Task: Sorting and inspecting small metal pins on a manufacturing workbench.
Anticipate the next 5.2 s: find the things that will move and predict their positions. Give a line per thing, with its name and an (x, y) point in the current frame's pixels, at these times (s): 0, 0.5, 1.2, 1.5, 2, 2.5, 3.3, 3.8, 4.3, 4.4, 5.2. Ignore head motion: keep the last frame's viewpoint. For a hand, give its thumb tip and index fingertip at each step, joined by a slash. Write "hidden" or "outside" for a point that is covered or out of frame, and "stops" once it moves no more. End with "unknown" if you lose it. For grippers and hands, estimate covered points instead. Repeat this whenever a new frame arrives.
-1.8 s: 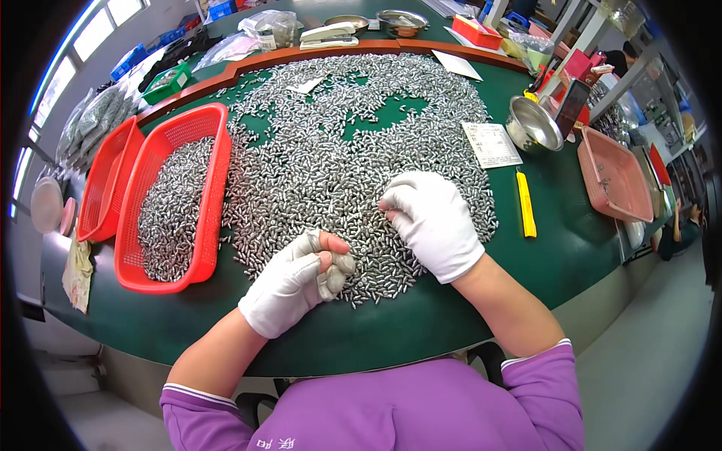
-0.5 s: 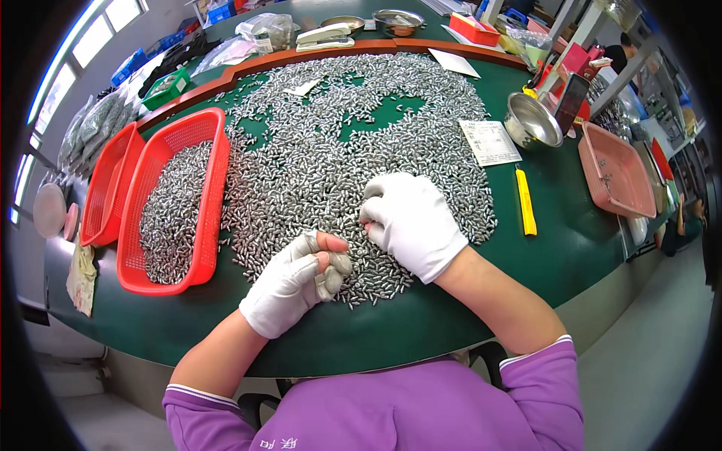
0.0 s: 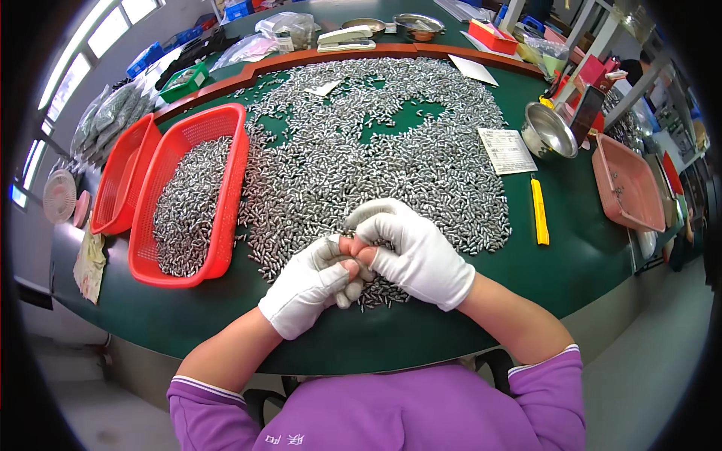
yellow utility knife: (539, 210) (539, 210) (539, 210) (539, 210) (539, 210) (549, 193) (321, 323) (314, 324) (314, 324) (336, 304) (541, 211)
small metal pin: hidden (353, 260) (352, 260) (351, 257) hidden hidden hidden (309, 324) (311, 323) hidden hidden
left hand: (353, 259)/(359, 254) (353, 261)/(353, 261) (351, 257)/(355, 262) (347, 254)/(354, 261) (203, 189)/(204, 185) (256, 296)/(253, 309) (302, 328)/(295, 328) (303, 328)/(294, 329) (303, 327)/(295, 328) (300, 325)/(295, 322) (327, 230)/(334, 226)
right hand: (359, 255)/(358, 247) (363, 258)/(365, 248) (438, 171)/(449, 167) (396, 222)/(408, 200) (526, 174)/(541, 158) (543, 204)/(555, 167) (363, 347)/(330, 323) (355, 350)/(327, 324) (351, 347)/(324, 320) (376, 336)/(343, 300) (391, 205)/(385, 200)

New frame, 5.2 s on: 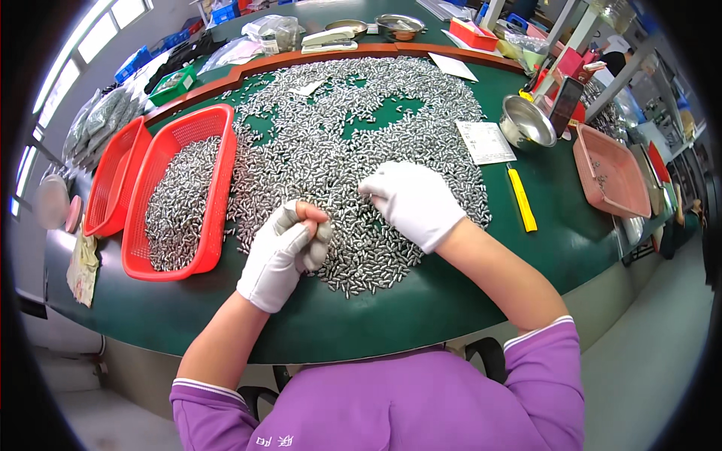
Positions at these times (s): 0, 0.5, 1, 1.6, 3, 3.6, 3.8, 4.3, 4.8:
left hand: (311, 221)/(319, 218) (327, 236)/(334, 225) (328, 235)/(329, 236) (325, 245)/(319, 241) (317, 241)/(324, 224) (309, 223)/(317, 219) (313, 216)/(320, 215) (307, 217)/(325, 219) (310, 223)/(322, 214)
right hand: (373, 198)/(368, 193) (342, 234)/(342, 225) (340, 242)/(335, 229) (341, 244)/(350, 238) (369, 199)/(370, 195) (358, 196)/(361, 189) (326, 220)/(318, 210) (361, 195)/(361, 185) (328, 222)/(321, 210)

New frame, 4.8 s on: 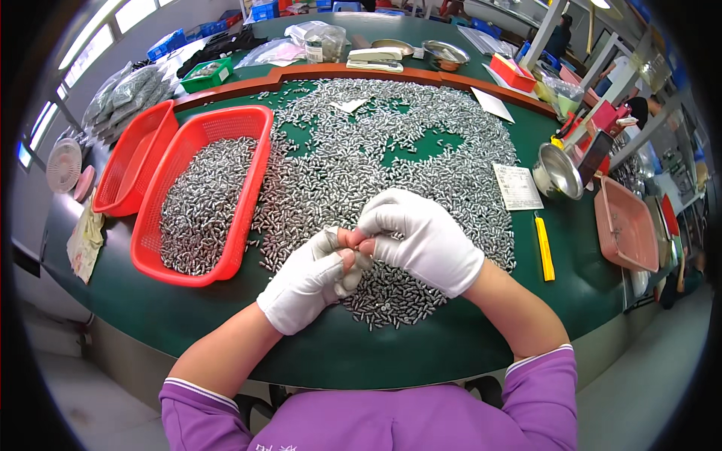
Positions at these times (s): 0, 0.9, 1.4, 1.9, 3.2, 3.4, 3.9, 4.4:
small metal pin: hidden hidden hidden hidden (345, 244) (343, 243) (322, 236) hidden
left hand: (349, 250)/(359, 241) (346, 248)/(359, 242) (344, 244)/(350, 245) (341, 245)/(353, 243) (339, 244)/(345, 246) (336, 241)/(343, 246) (315, 233)/(322, 240) (339, 252)/(345, 241)
right hand: (365, 251)/(360, 237) (372, 233)/(375, 223) (372, 230)/(364, 202) (385, 218)/(387, 211) (395, 223)/(401, 220) (398, 220)/(400, 214) (380, 209)/(379, 201) (368, 236)/(369, 226)

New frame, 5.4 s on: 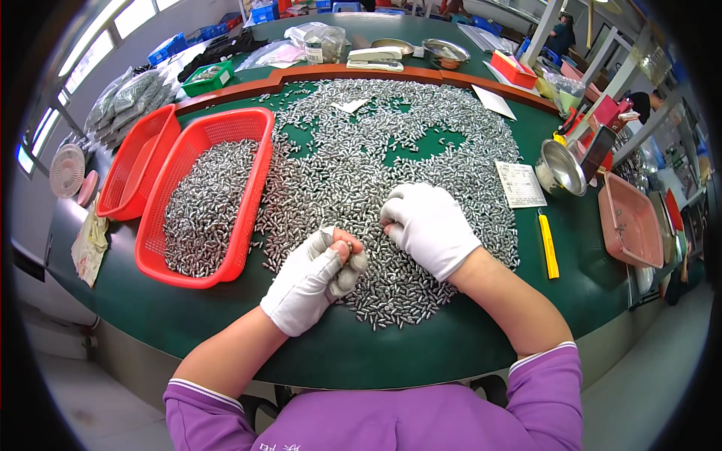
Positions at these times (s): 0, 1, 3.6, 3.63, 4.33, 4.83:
right hand: (387, 228)/(392, 223) (387, 218)/(380, 195) (390, 227)/(394, 222) (391, 226)/(395, 221) (360, 254)/(354, 243) (384, 234)/(390, 228)

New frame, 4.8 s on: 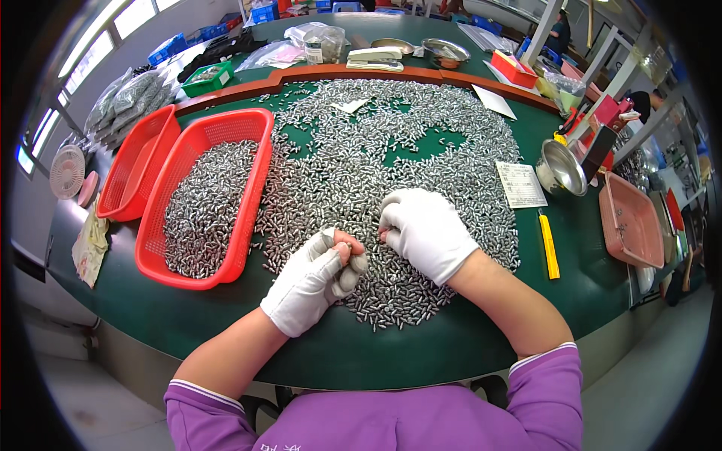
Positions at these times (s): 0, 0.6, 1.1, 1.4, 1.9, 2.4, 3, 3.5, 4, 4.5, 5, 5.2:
right hand: (383, 235)/(389, 228) (363, 246)/(360, 233) (382, 235)/(383, 229) (360, 255)/(357, 243) (386, 238)/(388, 233) (383, 241)/(386, 237) (378, 245)/(382, 239) (360, 249)/(360, 241) (385, 243)/(385, 231) (374, 233)/(373, 227) (381, 234)/(376, 221) (386, 238)/(389, 232)

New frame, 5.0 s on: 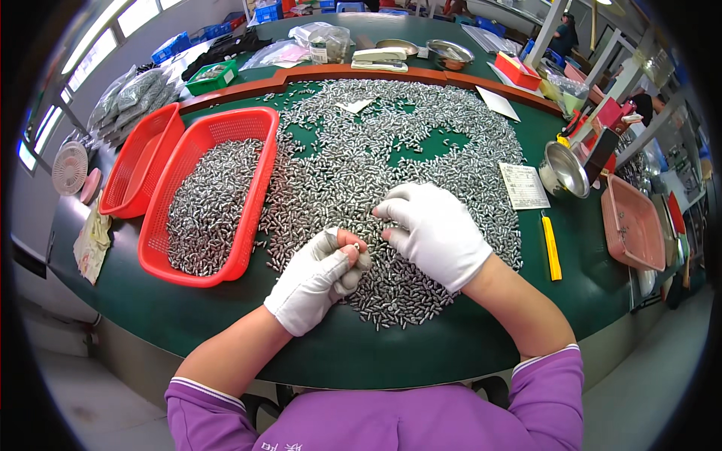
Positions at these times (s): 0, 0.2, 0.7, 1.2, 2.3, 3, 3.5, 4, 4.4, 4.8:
right hand: (387, 233)/(383, 220) (391, 238)/(395, 232) (402, 237)/(406, 232) (407, 232)/(411, 229) (384, 235)/(385, 230) (375, 250)/(371, 237) (375, 235)/(375, 228) (379, 242)/(371, 229) (378, 246)/(382, 239) (364, 253)/(364, 239)

